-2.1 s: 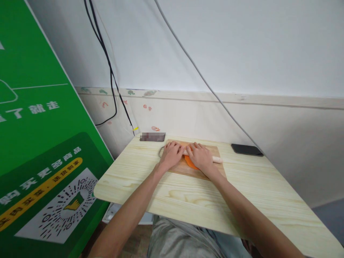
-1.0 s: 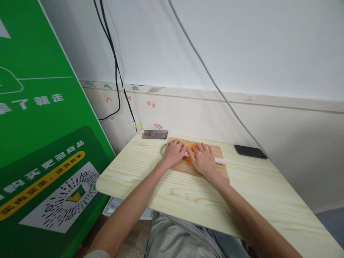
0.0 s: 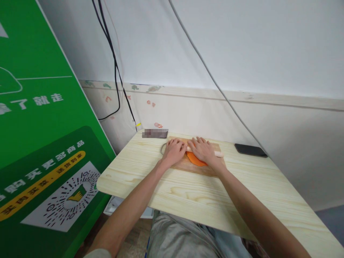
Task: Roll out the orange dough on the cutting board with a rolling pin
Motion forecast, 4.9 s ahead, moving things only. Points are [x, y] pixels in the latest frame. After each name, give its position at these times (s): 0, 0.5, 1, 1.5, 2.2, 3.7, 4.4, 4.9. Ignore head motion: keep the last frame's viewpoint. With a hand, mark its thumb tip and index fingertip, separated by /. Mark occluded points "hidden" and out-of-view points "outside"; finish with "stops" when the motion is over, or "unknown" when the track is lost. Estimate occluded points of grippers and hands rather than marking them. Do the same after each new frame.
wooden rolling pin: [197, 150] [197, 152] [197, 154] [197, 154] [196, 153] [196, 154] [196, 155] [195, 159]
right hand: [190, 144]/[191, 141] [192, 146]/[192, 144] [192, 148]/[193, 143] [192, 149]/[193, 143] [202, 146]/[201, 141] [202, 150]/[204, 142] [201, 153]/[202, 144] [198, 167]/[200, 153]

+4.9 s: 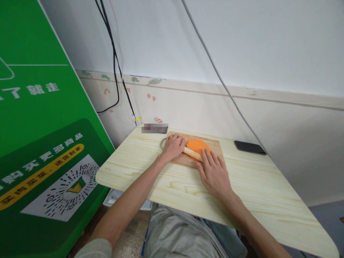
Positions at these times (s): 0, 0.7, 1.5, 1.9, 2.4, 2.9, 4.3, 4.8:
right hand: [198, 163]/[200, 149] [203, 147]/[200, 144] [193, 141]/[189, 132] [194, 143]/[195, 134] [194, 142]/[196, 134] stops

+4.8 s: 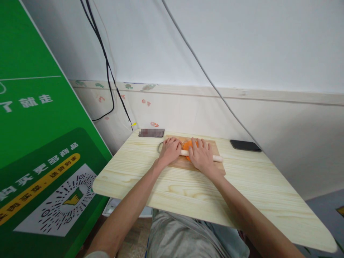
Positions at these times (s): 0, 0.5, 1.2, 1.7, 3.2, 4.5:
right hand: [192, 146]/[193, 138] [192, 145]/[193, 137] [192, 145]/[193, 137] [191, 149]/[193, 141] [191, 150]/[192, 143] [186, 157]/[192, 145]

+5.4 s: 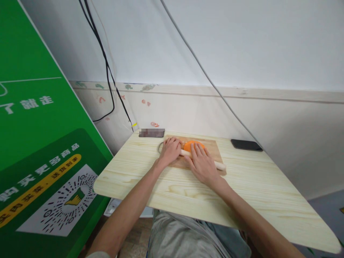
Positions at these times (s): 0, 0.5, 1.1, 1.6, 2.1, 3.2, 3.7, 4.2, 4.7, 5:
wooden rolling pin: [196, 157] [195, 157] [195, 153] [195, 152] [195, 155] [195, 155] [194, 158] [195, 157] [195, 153] [193, 150]
right hand: [186, 156]/[191, 144] [187, 157]/[191, 146] [210, 148]/[207, 141] [209, 145]/[209, 141] [213, 154]/[215, 144] [213, 152]/[213, 144] [212, 162]/[213, 153] [212, 158]/[213, 151] [211, 147]/[210, 143] [207, 141]/[208, 138]

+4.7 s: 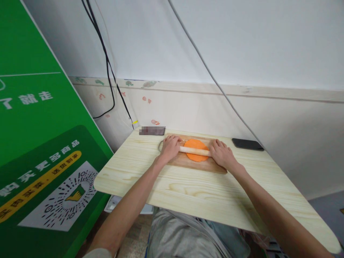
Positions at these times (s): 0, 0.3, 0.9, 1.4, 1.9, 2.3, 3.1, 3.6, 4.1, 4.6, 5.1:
left hand: [176, 142]/[181, 142] [175, 142]/[181, 142] [174, 143]/[182, 141] [182, 137]/[184, 136] [182, 138]/[182, 136] [181, 138]/[182, 134] [183, 130]/[181, 131] [181, 135]/[181, 134] [181, 141]/[182, 140] [179, 147]/[181, 141] [181, 143]/[182, 137]
right hand: [211, 146]/[211, 142] [208, 139]/[209, 136] [210, 143]/[209, 140] [212, 146]/[210, 143] [211, 145]/[209, 140] [212, 144]/[208, 142] [213, 143]/[209, 142] [212, 146]/[207, 141] [207, 151]/[208, 143] [206, 161]/[208, 150] [207, 152]/[208, 144]

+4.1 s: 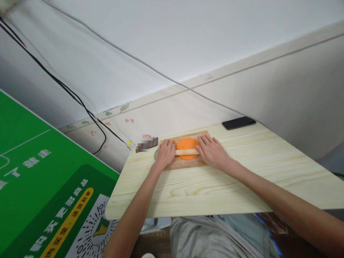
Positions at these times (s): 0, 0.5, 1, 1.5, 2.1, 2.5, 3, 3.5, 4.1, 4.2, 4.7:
wooden rolling pin: [187, 152] [187, 157] [187, 154] [188, 158] [188, 149] [187, 149] [188, 134] [188, 133] [190, 130] stops
flat orange dough: [188, 148] [188, 148] [188, 148] [188, 148] [188, 148] [188, 148] [188, 148] [188, 148] [184, 146] [184, 146] [175, 139]
left hand: [173, 145]/[175, 143] [172, 152]/[173, 145] [173, 147]/[174, 141] [172, 153]/[175, 146] [174, 142]/[176, 141] [172, 139]/[176, 143] [171, 140]/[173, 139] [185, 148]/[181, 137] [179, 141]/[178, 138] [179, 141]/[178, 138] [169, 135]/[169, 135]
right hand: [197, 146]/[197, 137] [198, 156]/[198, 144] [197, 147]/[198, 138] [200, 159]/[197, 147] [195, 140]/[193, 137] [195, 151]/[191, 148] [200, 140]/[199, 137] stops

